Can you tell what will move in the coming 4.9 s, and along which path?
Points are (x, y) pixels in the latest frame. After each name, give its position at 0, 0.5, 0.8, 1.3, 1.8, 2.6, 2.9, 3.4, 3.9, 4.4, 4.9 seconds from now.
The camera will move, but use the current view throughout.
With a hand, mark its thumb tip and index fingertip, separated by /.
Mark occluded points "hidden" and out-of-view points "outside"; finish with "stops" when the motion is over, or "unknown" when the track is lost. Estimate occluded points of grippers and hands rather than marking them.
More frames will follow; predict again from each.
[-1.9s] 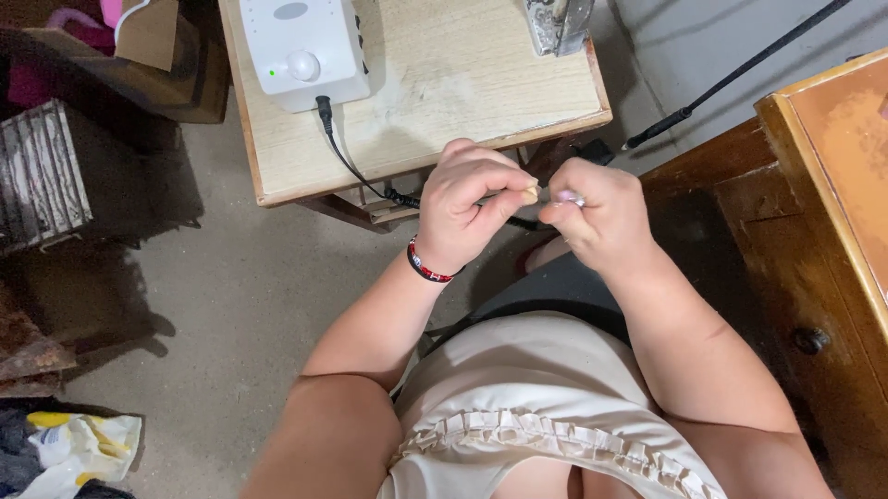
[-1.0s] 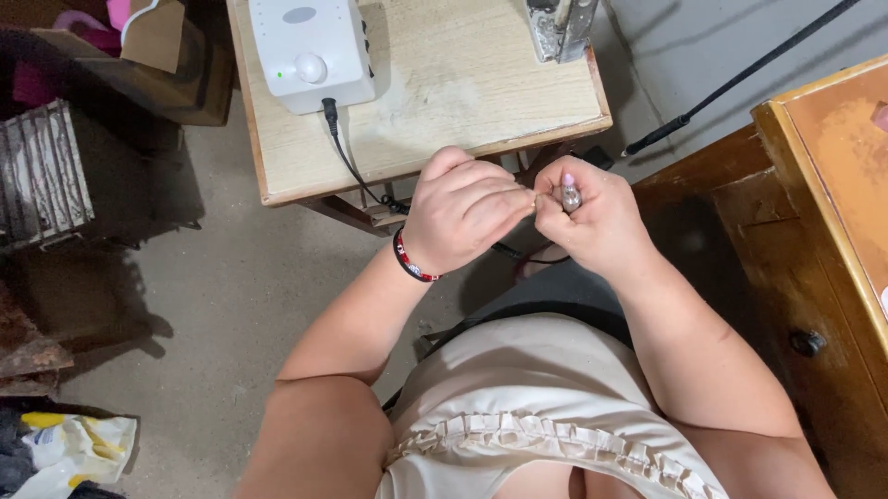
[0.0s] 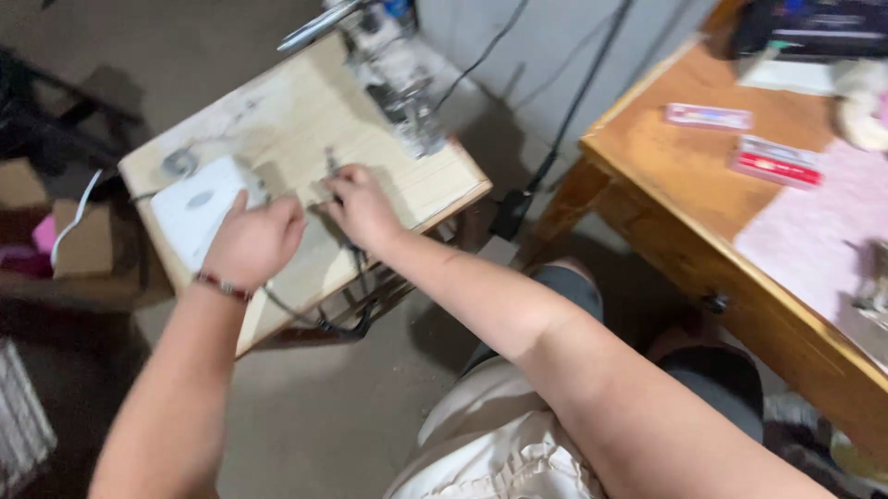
left hand: (300, 222)/(291, 221) (730, 349)/(717, 338) outside outside outside outside outside outside outside outside outside
right hand: (320, 205)/(324, 183) (748, 351)/(760, 340) outside outside outside outside outside outside outside outside outside

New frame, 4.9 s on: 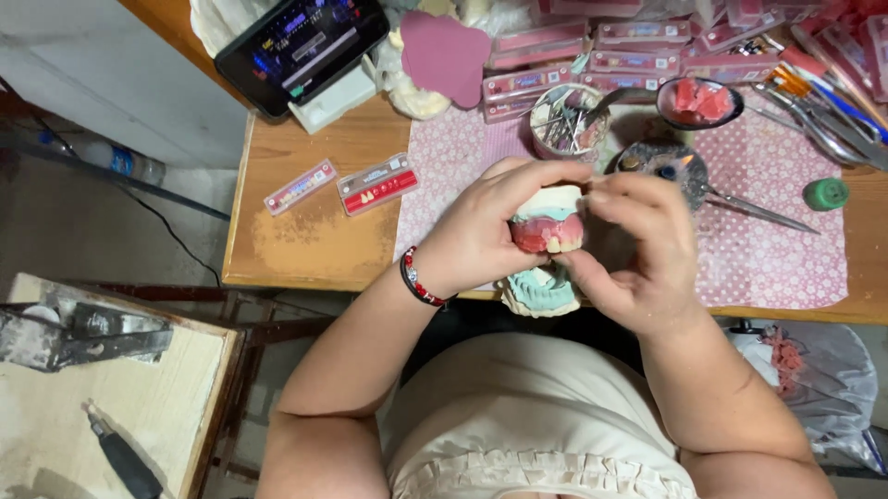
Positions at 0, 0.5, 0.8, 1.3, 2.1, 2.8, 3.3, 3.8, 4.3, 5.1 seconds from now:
small artificial tooth: (554, 245) (549, 243) hidden hidden hidden hidden hidden (544, 249) (549, 274) hidden
hinged dental cast with pink wax denture: (545, 248) (550, 250) (554, 254) (553, 257) (552, 260) (552, 259) (551, 259) (543, 256) (547, 266) (561, 270)
left hand: (576, 246)/(586, 174) (562, 256)/(551, 234) (560, 256)/(559, 253) (558, 258)/(561, 257) (554, 261)/(558, 262) (552, 258)/(557, 258) (552, 257)/(556, 255) (561, 333)/(546, 215) (565, 318)/(551, 249) (537, 274)/(563, 212)
right hand: (570, 252)/(598, 199) (563, 236)/(572, 215) (565, 244)/(576, 223) (563, 247)/(574, 228) (563, 251)/(574, 232) (559, 249)/(570, 233) (561, 251)/(571, 230) (551, 318)/(569, 217) (557, 323)/(571, 249) (556, 327)/(570, 248)

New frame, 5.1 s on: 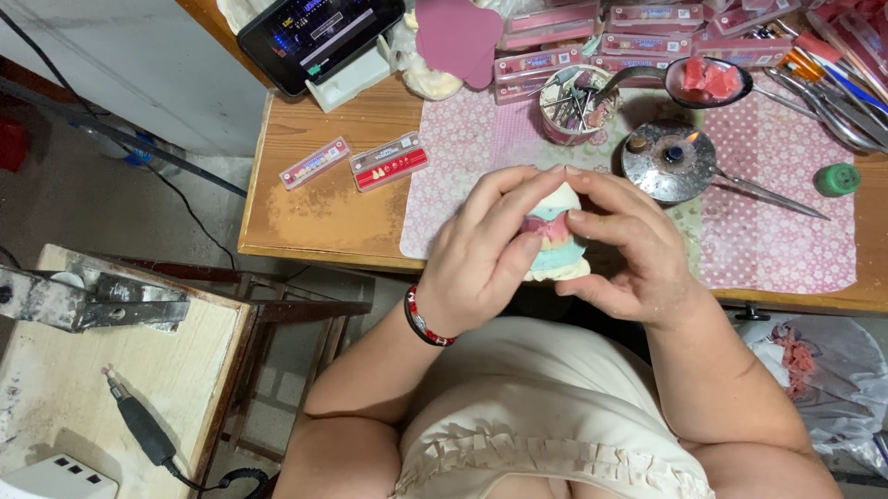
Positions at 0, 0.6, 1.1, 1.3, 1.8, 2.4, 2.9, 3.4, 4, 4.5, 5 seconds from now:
small artificial tooth: hidden hidden hidden hidden (545, 240) (566, 227) (555, 213) hidden hidden hidden hidden
hinged dental cast with pink wax denture: (556, 231) (559, 232) (560, 231) (561, 230) (556, 231) (563, 221) (551, 222) (548, 210) stops
left hand: (531, 232)/(558, 172) (534, 231)/(561, 175) (542, 229)/(559, 169) (542, 227)/(556, 167) (522, 225)/(555, 172) (546, 210)/(579, 157) (533, 188)/(567, 144) (530, 175)/(560, 132) (525, 172)/(555, 131) stops
right hand: (550, 290)/(566, 213) (549, 289)/(566, 214) (553, 289)/(567, 213) (553, 288)/(568, 211) (553, 287)/(570, 213) (575, 272)/(589, 204) (548, 287)/(575, 189) (549, 208)/(552, 188) (551, 194)/(552, 185) (546, 197)/(551, 186) (544, 192)/(548, 184)

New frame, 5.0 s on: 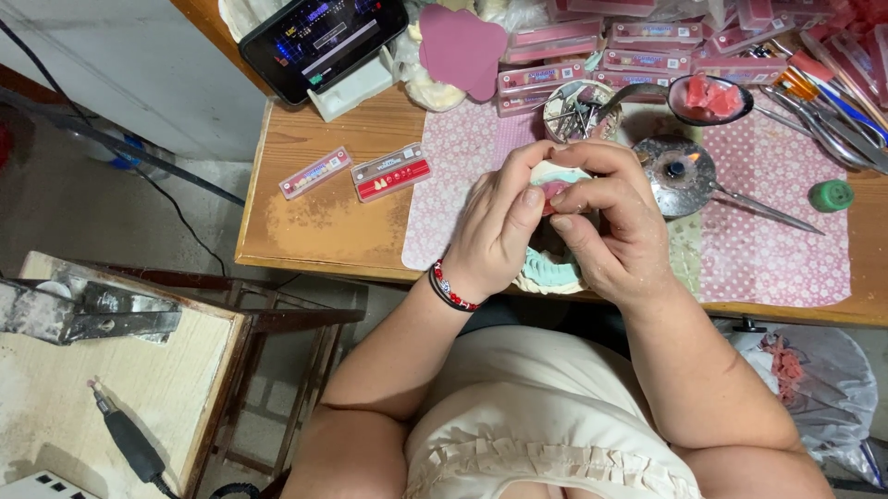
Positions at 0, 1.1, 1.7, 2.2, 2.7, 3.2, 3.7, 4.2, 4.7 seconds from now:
hinged dental cast with pink wax denture: (552, 227) (550, 222) (548, 218) (552, 211) (586, 210) (607, 223) (603, 228) stops
slim metal wax carving tool: (769, 209) (769, 209) (769, 208) (769, 206) (786, 185) (788, 186) (799, 148) (799, 162) (778, 179)
left hand: (532, 188)/(558, 148) (525, 185)/(556, 145) (534, 223)/(543, 132) (550, 237)/(592, 140) (588, 212)/(595, 150) (611, 232)/(606, 160) (606, 241)/(597, 162) (604, 241)/(595, 162) (608, 245)/(593, 168)
right hand: (555, 210)/(559, 202) (558, 209)/(568, 200) (688, 195)/(721, 178) (805, 210)/(778, 206) (795, 183)/(766, 173) (808, 186)/(776, 178) (816, 141)/(802, 144) (821, 166)/(809, 164) (802, 182)/(784, 179)

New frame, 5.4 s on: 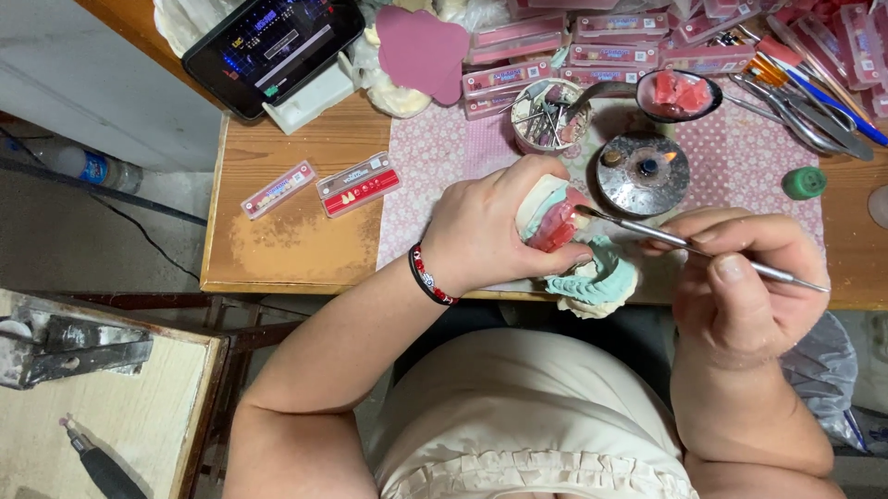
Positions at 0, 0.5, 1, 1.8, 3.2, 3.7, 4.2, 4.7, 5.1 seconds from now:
hinged dental cast with pink wax denture: (573, 243) (571, 242) (567, 242) (567, 241) (589, 233) (584, 233) stops
slim metal wax carving tool: (701, 249) (695, 250) (681, 254) (781, 166) (740, 212) (696, 269) (677, 263) (680, 265) (677, 273)
left hand: (582, 256)/(560, 179) (581, 254)/(558, 177) (581, 255)/(557, 179) (566, 241)/(558, 164) (595, 220)/(591, 171) (586, 217)/(589, 167) (582, 218)/(586, 163) stops
right hand: (723, 258)/(708, 245) (722, 259)/(699, 246) (701, 268)/(679, 250) (798, 168)/(792, 162) (734, 200)/(721, 180) (688, 264)/(663, 248) (680, 264)/(650, 253) (675, 263)/(640, 256) (665, 264)/(630, 256)

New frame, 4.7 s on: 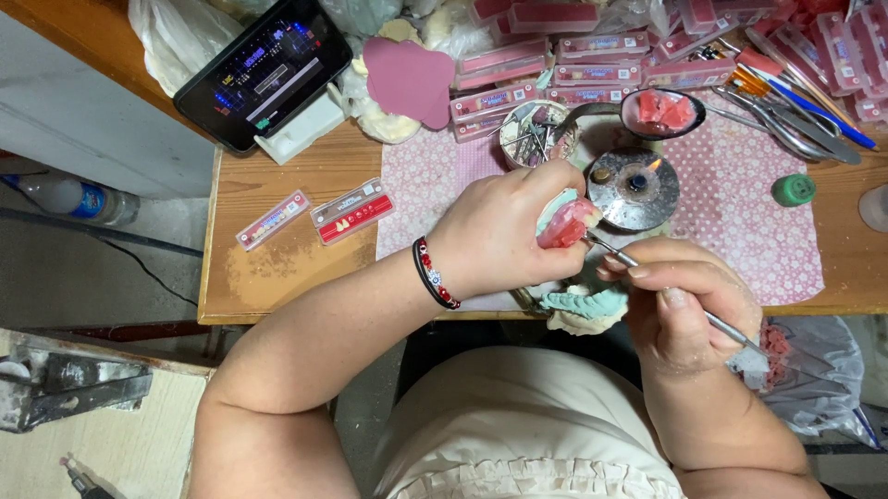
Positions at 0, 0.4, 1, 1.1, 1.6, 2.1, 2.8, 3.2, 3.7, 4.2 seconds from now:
hinged dental cast with pink wax denture: (577, 258) (575, 258) (575, 258) (574, 258) (576, 261) (573, 260) (568, 266) (544, 260) (536, 257) (528, 250)
slim metal wax carving tool: (674, 290) (672, 298) (658, 321) (653, 321) (633, 202) (601, 222) (844, 68) (765, 47) (751, 69) (837, 115)
left hand: (574, 245)/(577, 189) (573, 245)/(577, 190) (572, 252)/(579, 189) (573, 253)/(582, 191) (584, 256)/(595, 179) (581, 257)/(576, 189) (563, 261)/(586, 207) (534, 259)/(578, 208) (525, 251)/(565, 203) (503, 240)/(557, 192)
right hand: (670, 288)/(635, 281) (659, 289)/(625, 281) (631, 301)/(602, 295) (629, 308)/(598, 294) (584, 259)/(619, 236) (590, 233)/(592, 239) (724, 68)/(800, 37) (718, 77)/(751, 69) (708, 81)/(740, 81) (809, 160)/(789, 154)

